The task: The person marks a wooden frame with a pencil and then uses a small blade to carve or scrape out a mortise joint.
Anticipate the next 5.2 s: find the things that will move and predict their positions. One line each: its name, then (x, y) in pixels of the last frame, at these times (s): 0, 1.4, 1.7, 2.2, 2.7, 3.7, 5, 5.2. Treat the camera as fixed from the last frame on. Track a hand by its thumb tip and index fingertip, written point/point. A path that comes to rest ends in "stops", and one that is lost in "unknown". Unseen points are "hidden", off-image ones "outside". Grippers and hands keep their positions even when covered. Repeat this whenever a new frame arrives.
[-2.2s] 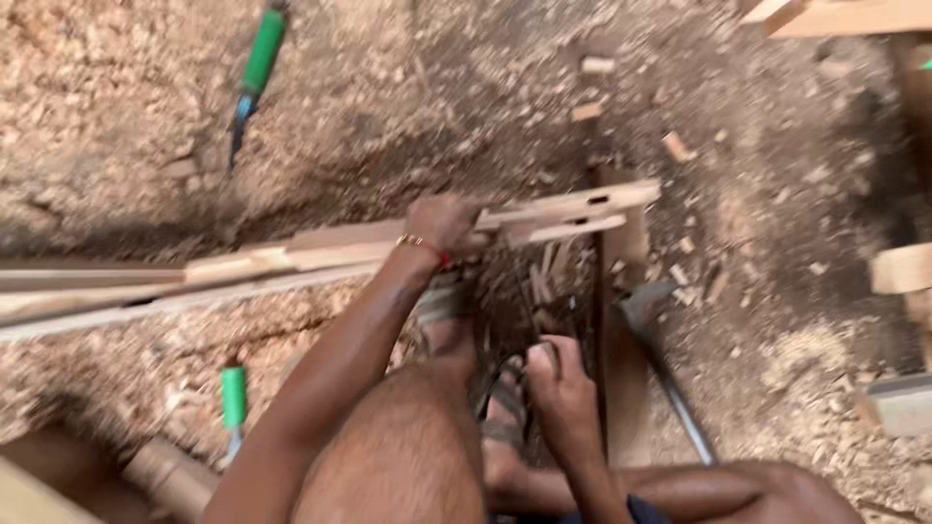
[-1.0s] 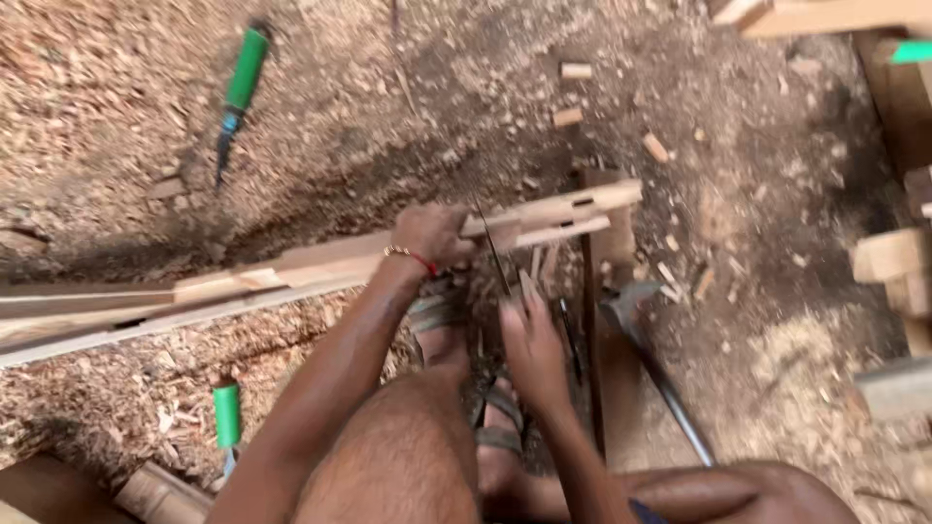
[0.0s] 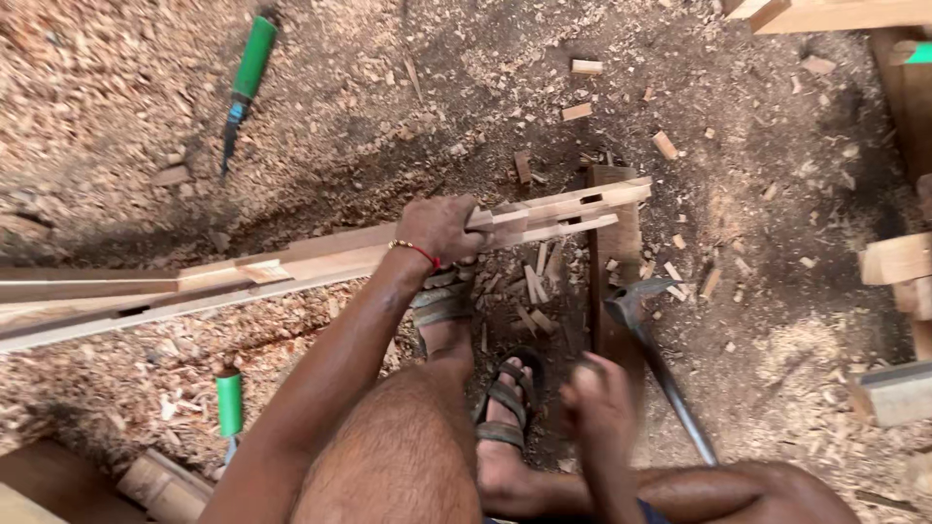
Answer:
small hand saw with tapered blade: (574, 354) (546, 320) (566, 311) (574, 321) (581, 312) (521, 263) (538, 296) (518, 239)
short wooden rail with tenon: (382, 246) (396, 252) (402, 253) (426, 236) (421, 241) (413, 238) (403, 233) (401, 232)
left hand: (487, 236)/(460, 229) (357, 297)/(346, 306) (385, 265)/(422, 229) (432, 252)/(429, 225) (477, 243)/(458, 230) (486, 245)/(467, 218) (471, 223)/(472, 208) (475, 232)/(468, 210)
right hand: (572, 372)/(578, 349) (554, 368)/(561, 351) (562, 376)/(579, 353) (574, 365)/(569, 348) (588, 357)/(579, 343) (541, 301)/(530, 297) (544, 300)/(534, 299) (533, 284)/(524, 293)

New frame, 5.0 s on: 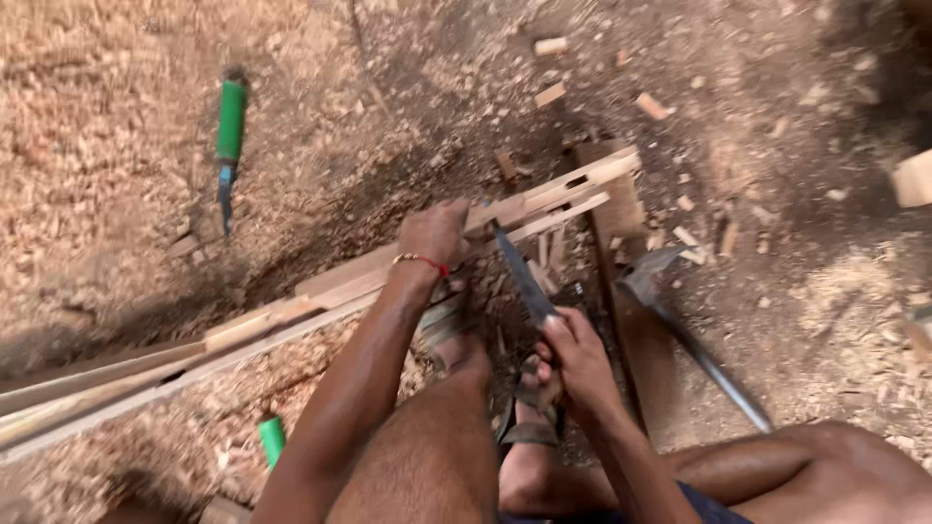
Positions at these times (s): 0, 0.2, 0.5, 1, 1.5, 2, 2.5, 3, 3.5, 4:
small hand saw with tapered blade: (534, 298) (504, 246) (552, 345) (529, 272) (506, 256) (501, 245) (519, 284) (519, 280) (507, 261) (500, 232)
left hand: (461, 236)/(458, 221) (466, 244)/(455, 225) (478, 253)/(454, 225) (478, 241)/(485, 215) (480, 242)/(485, 218) (482, 239)/(486, 220) (476, 251)/(459, 223) (477, 236)/(464, 222) (470, 239)/(469, 219) (473, 226)/(477, 211)
right hand: (540, 301)/(531, 302) (527, 288)/(521, 298) (572, 360)/(560, 352) (560, 317)/(546, 310) (524, 287)/(522, 311) (519, 283)/(521, 307) (536, 317)/(528, 342) (531, 307)/(523, 332) (522, 291)/(517, 318) (518, 280)/(528, 307)

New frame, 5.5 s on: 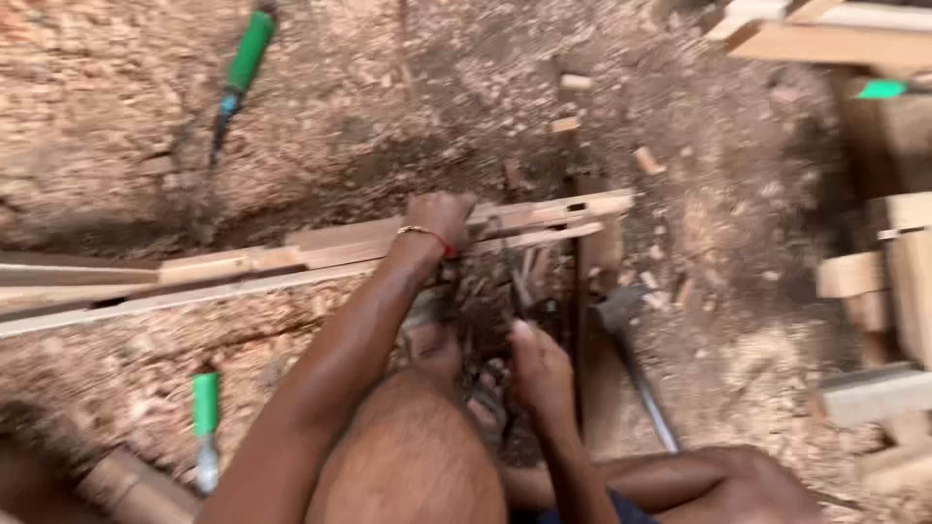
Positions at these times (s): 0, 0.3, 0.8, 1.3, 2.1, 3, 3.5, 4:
small hand saw with tapered blade: (515, 298) (506, 267) (524, 295) (517, 272) hidden (709, 328) stops
short wooden rail with tenon: (393, 237) (391, 235) (404, 237) (398, 236) (395, 229) (400, 225) (439, 264) (485, 295)
left hand: (461, 228)/(463, 216) (475, 232)/(468, 214) (470, 228)/(470, 210) (466, 225)/(471, 209) (474, 233)/(468, 211) (369, 243)/(354, 230) (397, 293)/(384, 277) (434, 315)/(427, 296)
right hand: (522, 315)/(511, 337) (517, 291)/(511, 311) (523, 306)/(512, 307) (519, 282)/(508, 302) (579, 322)/(560, 335) (498, 465)/(529, 482) (570, 446)/(584, 448) (600, 345)/(616, 339)

